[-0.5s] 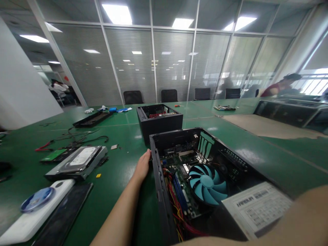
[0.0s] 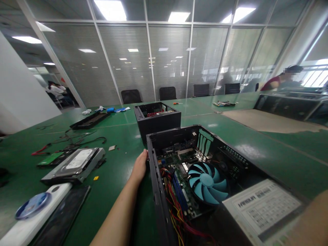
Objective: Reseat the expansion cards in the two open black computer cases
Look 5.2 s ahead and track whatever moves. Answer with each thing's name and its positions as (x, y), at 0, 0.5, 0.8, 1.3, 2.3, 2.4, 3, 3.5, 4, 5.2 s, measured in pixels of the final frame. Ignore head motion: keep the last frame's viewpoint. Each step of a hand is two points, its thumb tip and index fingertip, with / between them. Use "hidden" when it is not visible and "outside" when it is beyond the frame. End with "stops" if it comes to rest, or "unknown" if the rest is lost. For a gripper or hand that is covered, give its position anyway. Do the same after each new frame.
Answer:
open black computer case with blue fan: (218, 190) (216, 166) (216, 153) (217, 143) (212, 145) (214, 147) (222, 142) (214, 123) (219, 123) (219, 123)
open black computer case with red card: (157, 119) (157, 119) (157, 119) (157, 119) (157, 119) (157, 119) (157, 119) (157, 119) (157, 119) (166, 118)
left hand: (146, 149)/(155, 151) (146, 150)/(153, 152) (148, 150)/(154, 153) (150, 152)/(155, 155) (150, 152)/(154, 155) (150, 152)/(154, 155) (153, 153)/(156, 156) (153, 153)/(157, 157) (155, 157)/(155, 158) (171, 122)/(166, 111)
right hand: outside outside (208, 203)/(204, 199) (216, 172)/(209, 173) (239, 159)/(242, 144) (239, 159)/(243, 145) (241, 155)/(252, 143) (222, 124)/(229, 117) (192, 156)/(192, 152) (193, 154)/(192, 155)

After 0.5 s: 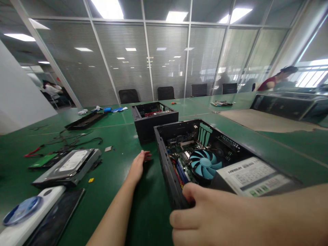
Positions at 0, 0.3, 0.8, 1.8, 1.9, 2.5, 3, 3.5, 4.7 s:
open black computer case with blue fan: (213, 167) (214, 154) (214, 143) (210, 146) (211, 147) (220, 142) (211, 123) (216, 124) (216, 124)
open black computer case with red card: (154, 118) (154, 118) (154, 118) (154, 118) (154, 118) (154, 118) (154, 118) (154, 118) (164, 119)
left hand: (143, 151)/(150, 153) (145, 151)/(151, 154) (147, 153)/(152, 155) (147, 153)/(152, 155) (147, 153)/(152, 156) (150, 154)/(154, 157) (150, 154)/(154, 158) (152, 158)/(153, 159) (168, 122)/(163, 111)
right hand: outside (204, 206)/(200, 201) (213, 173)/(206, 175) (236, 160)/(239, 145) (236, 160)/(240, 146) (238, 156)/(249, 143) (220, 124)/(226, 117) (189, 157)/(190, 153) (191, 155)/(189, 156)

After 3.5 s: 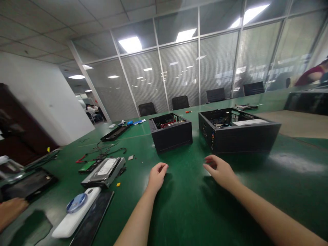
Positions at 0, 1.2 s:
open black computer case with red card: (171, 131) (178, 129)
left hand: (167, 166)/(168, 167) (181, 132)/(176, 122)

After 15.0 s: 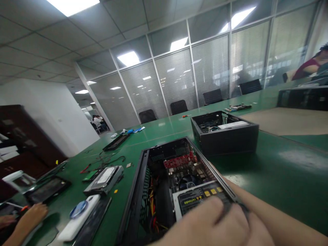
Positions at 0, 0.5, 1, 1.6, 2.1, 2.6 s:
open black computer case with red card: (179, 198) (181, 205) (162, 161) (154, 138) stops
left hand: outside (196, 218)/(205, 201) (185, 182)/(194, 170) (180, 138)/(175, 139) (222, 138)/(214, 131) (218, 138)/(212, 133)

